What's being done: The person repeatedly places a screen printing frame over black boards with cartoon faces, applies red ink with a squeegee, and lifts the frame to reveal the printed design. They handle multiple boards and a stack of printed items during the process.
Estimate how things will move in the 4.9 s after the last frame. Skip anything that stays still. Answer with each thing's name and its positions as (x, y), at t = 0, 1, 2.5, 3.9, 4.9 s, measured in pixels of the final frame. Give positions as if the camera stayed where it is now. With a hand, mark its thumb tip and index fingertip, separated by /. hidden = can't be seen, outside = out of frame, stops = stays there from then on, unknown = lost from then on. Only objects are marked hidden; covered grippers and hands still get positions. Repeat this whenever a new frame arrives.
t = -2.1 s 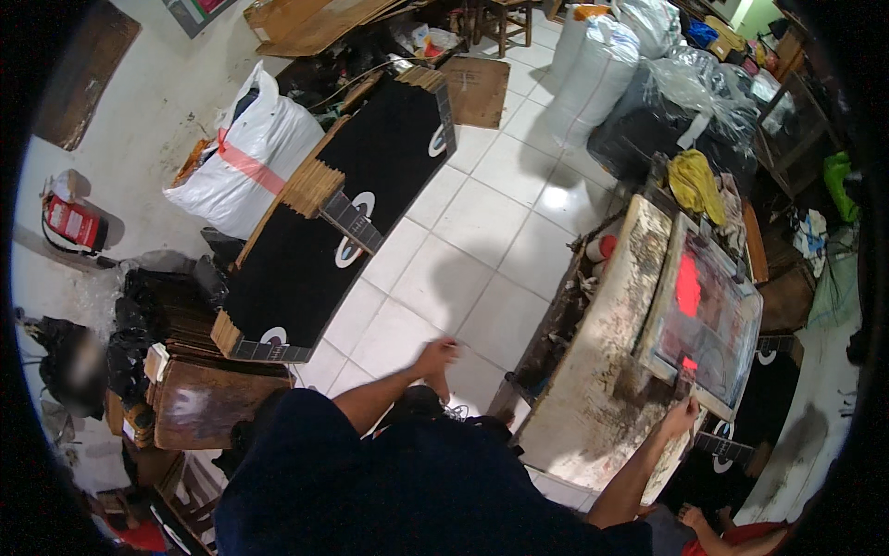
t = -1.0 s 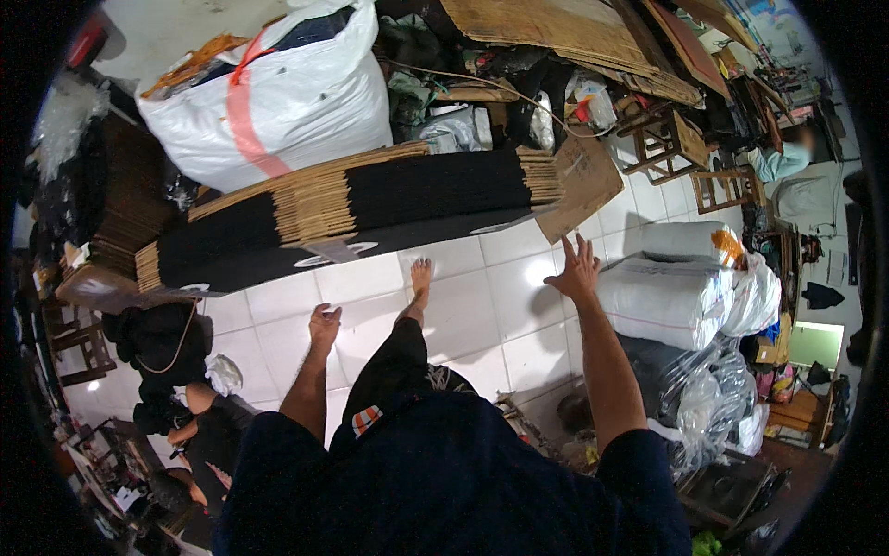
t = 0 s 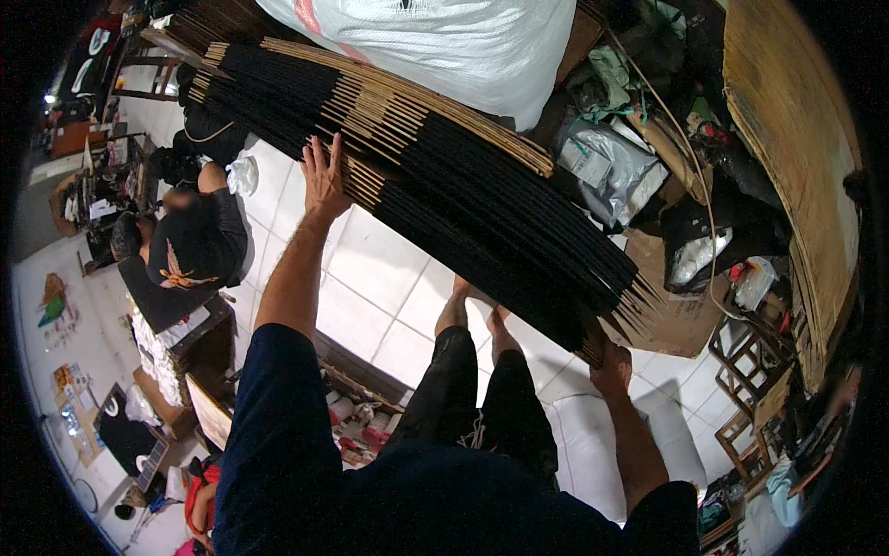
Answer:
stack of boards with black fabric: (469, 257) (485, 260) (503, 310) (466, 362) (503, 324)
left hand: (357, 194)/(337, 133) (358, 169)/(350, 124) (391, 199)/(386, 178) (492, 256)/(461, 233) (662, 381)/(673, 367)
right hand: (594, 365)/(603, 339) (593, 367)/(620, 340) (630, 394)/(615, 393) (466, 449)/(467, 445) (370, 324)/(369, 307)

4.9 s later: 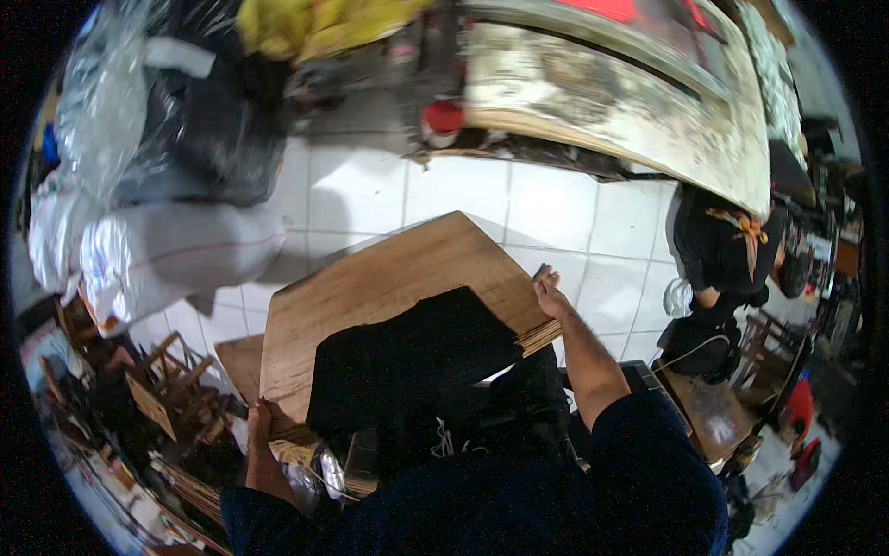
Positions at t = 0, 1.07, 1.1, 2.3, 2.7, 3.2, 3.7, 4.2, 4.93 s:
stack of boards with black fabric: (406, 334) (612, 224) (612, 223) (621, 189) (576, 211) stops
stack of boards with black fabric: (533, 434) (533, 434) (533, 434) (533, 434) (533, 434) (533, 434) (613, 394) (631, 391) (598, 352)
left hand: (258, 398)/(261, 405) (453, 198)/(460, 221) (453, 196)/(460, 219) (529, 154)/(524, 126) (585, 174)/(592, 127) (691, 325)/(710, 300) (701, 363)/(703, 341) (694, 382)/(693, 369) (690, 371)/(694, 364)
right hand: (535, 282)/(539, 281) (719, 225)/(711, 233) (720, 222)/(712, 230) (518, 380)/(509, 376) (503, 416)/(493, 412) (536, 445)/(521, 444) (517, 433)/(510, 425) (522, 394)/(522, 386) (490, 316)/(483, 323)

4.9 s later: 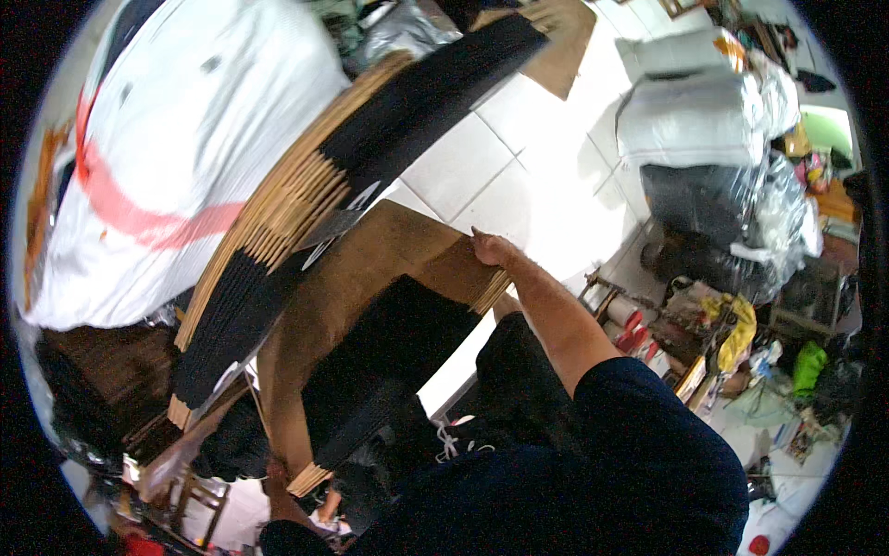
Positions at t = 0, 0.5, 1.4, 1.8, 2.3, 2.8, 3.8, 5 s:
stack of boards with black fabric: (382, 341) (466, 292) (531, 183) (502, 208) (445, 333) (466, 348) (469, 364) (469, 364)
left hand: (278, 444)/(276, 447) (321, 338)/(310, 348) (533, 15)/(515, 12) (592, 62)/(598, 65) (568, 218)/(567, 213) (601, 278)/(595, 268) (588, 446)/(605, 430) (571, 461)/(585, 449)
right hand: (479, 247)/(472, 234) (594, 272)/(591, 274) (568, 307)/(558, 309) (429, 341)/(421, 339) (364, 435)/(361, 436) (373, 441)/(371, 438) (391, 511)/(383, 503) (584, 519)/(598, 511)

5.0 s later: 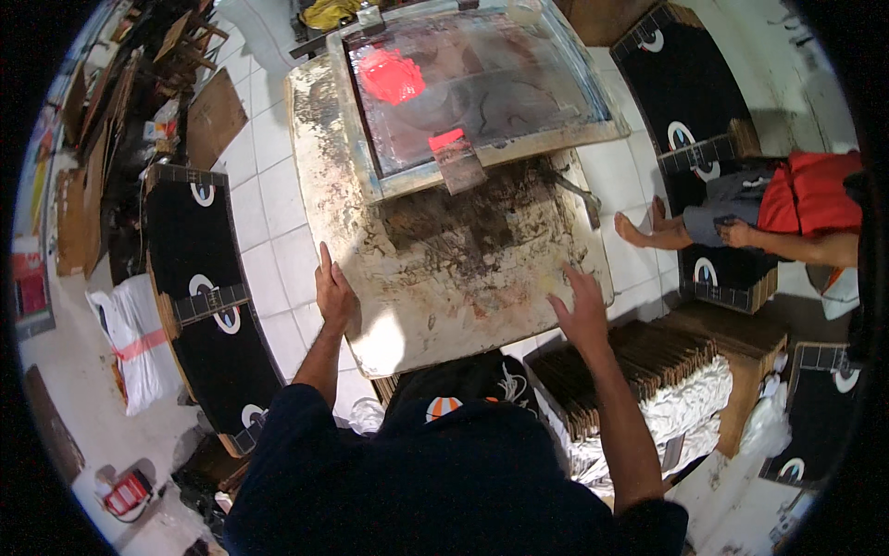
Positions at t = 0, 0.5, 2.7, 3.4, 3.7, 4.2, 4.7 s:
wooden screen printing frame: (472, 90) (470, 80) hidden outside outside outside outside
small squeegee with red ink: (456, 160) (456, 149) hidden outside outside hidden hidden
black board with cartoon eyes: hidden hidden (244, 299) (362, 219) (383, 198) (451, 198) (443, 200)
left hand: (336, 266)/(323, 245) (340, 197)/(368, 185) (199, 296)/(193, 298) (578, 302)/(567, 253) (307, 325)/(309, 338) (347, 338)/(360, 345) (362, 343)/(342, 354)
right hand: (551, 300)/(565, 268) (478, 168)/(456, 147) unknown

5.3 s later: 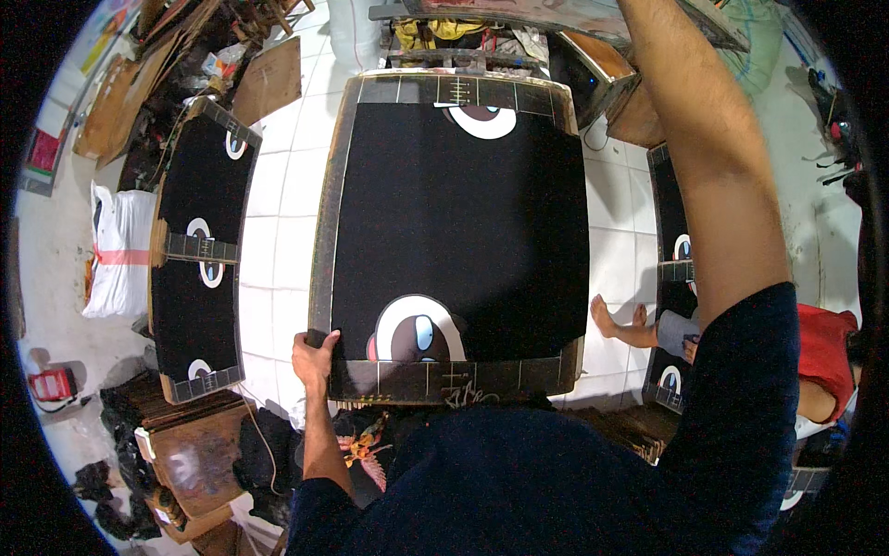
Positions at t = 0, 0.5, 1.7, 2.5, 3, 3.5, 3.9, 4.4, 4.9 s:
wooden screen printing frame: (563, 14) hidden (496, 137) (493, 136) (495, 136) (487, 132) (478, 135) (492, 136) (505, 82)
small squeegee with red ink: hidden hidden (457, 95) (465, 127) (462, 120) (472, 119) (458, 93) (477, 141) (502, 23)
black board with cartoon eyes: (456, 236) (455, 237) (422, 244) stops
left hand: (337, 333)/(307, 337) (339, 329)/(308, 333) (440, 242)/(403, 199) (439, 247)/(405, 202) (439, 246)/(403, 201) (437, 238)/(402, 197) (439, 241)/(406, 198) (438, 235)/(408, 197) (386, 144)/(327, 113)
right hand: outside outside (465, 103)/(455, 83) (475, 126)/(467, 111) (475, 123)/(468, 111) (481, 123)/(472, 110) (465, 100)/(456, 85) (493, 155)/(478, 134) (523, 41)/(521, 20)

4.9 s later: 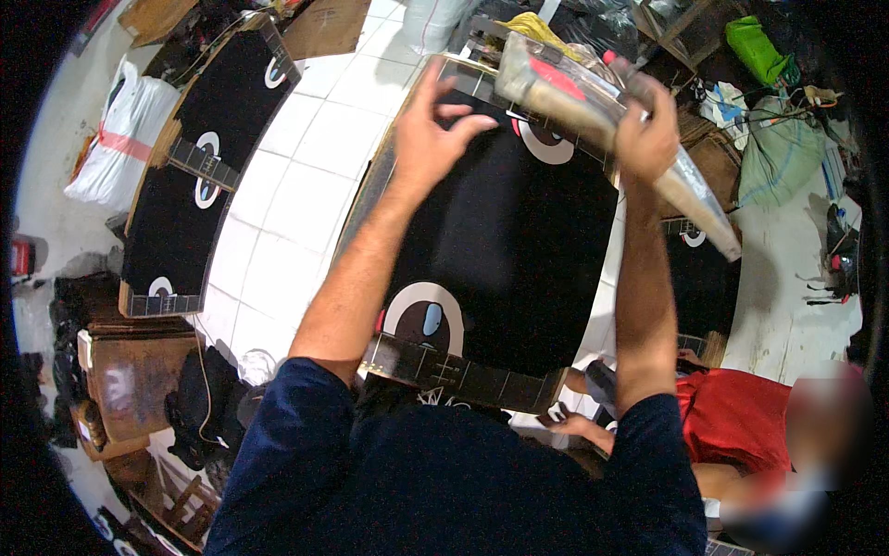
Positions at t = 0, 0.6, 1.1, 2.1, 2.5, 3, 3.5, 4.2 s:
wooden screen printing frame: (604, 125) (661, 63) (671, 73) (633, 66) (632, 69) (660, 87) (674, 100) hidden
small squeegee with red ink: (625, 76) (717, 7) (741, 22) outside (658, 9) hidden hidden hidden
black board with cartoon eyes: hidden (344, 240) (337, 233) (436, 256) (427, 238) (475, 233) (478, 249) (482, 243)
left hand: (477, 131)/(428, 76) (326, 325)/(327, 320) (305, 337)/(301, 328) (556, 406)/(572, 383) (302, 293)/(274, 290) (301, 298)/(309, 318) (330, 321)/(302, 311) (342, 307)/(310, 297)
right hand: (635, 100)/(640, 82) (706, 5)/(725, 6) (734, 25)/(754, 24) outside (657, 12)/(674, 2) (669, 11)/(682, 11) outside outside

